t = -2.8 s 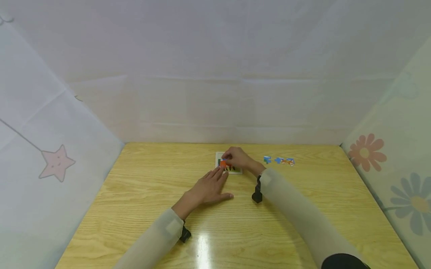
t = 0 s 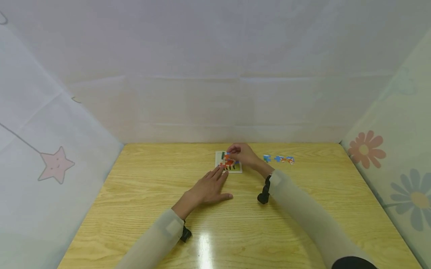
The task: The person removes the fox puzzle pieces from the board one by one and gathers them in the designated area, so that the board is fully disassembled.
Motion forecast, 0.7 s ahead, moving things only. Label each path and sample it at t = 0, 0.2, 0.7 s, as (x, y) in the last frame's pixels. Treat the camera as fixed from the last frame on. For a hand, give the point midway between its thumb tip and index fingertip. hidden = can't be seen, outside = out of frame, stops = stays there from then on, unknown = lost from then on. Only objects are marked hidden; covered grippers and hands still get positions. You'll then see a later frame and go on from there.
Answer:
orange and dark green puzzle piece: (226, 157) (229, 158) (236, 159)
right hand: (222, 154) (224, 155) (232, 157)

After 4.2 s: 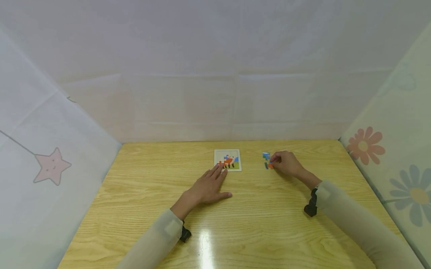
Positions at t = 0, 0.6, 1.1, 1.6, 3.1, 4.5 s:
right hand: (266, 164) (265, 165) (261, 161) (244, 158) (225, 157) (224, 157)

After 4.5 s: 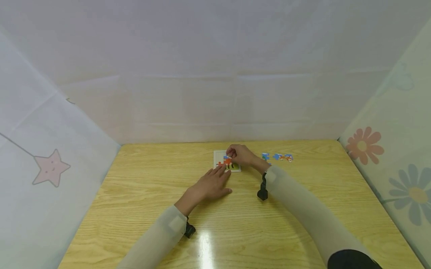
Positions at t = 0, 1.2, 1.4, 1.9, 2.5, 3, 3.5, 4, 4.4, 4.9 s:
orange and blue fox body puzzle piece: (227, 160) (227, 160) (228, 159) (232, 158) (240, 158) (247, 158) (254, 158) (261, 158) (266, 159) (272, 161)
right hand: (223, 158) (222, 156) (223, 156) (227, 153) (235, 153) (242, 153) (248, 154) (255, 154) (261, 155) (268, 156)

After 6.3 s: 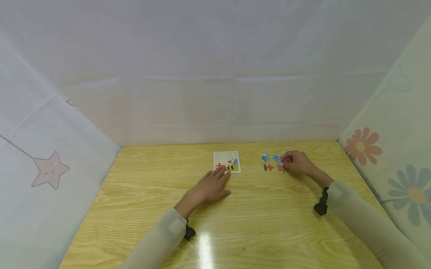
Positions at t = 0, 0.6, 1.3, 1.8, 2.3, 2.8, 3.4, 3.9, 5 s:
white, orange and blue puzzle piece: (234, 161) (234, 161) (234, 161) (234, 161) (234, 162) (234, 161) (234, 161) (233, 159) (246, 158)
right hand: (277, 164) (271, 161) (244, 158) (230, 158) (227, 160) (226, 161) (227, 160) (227, 159) (240, 157)

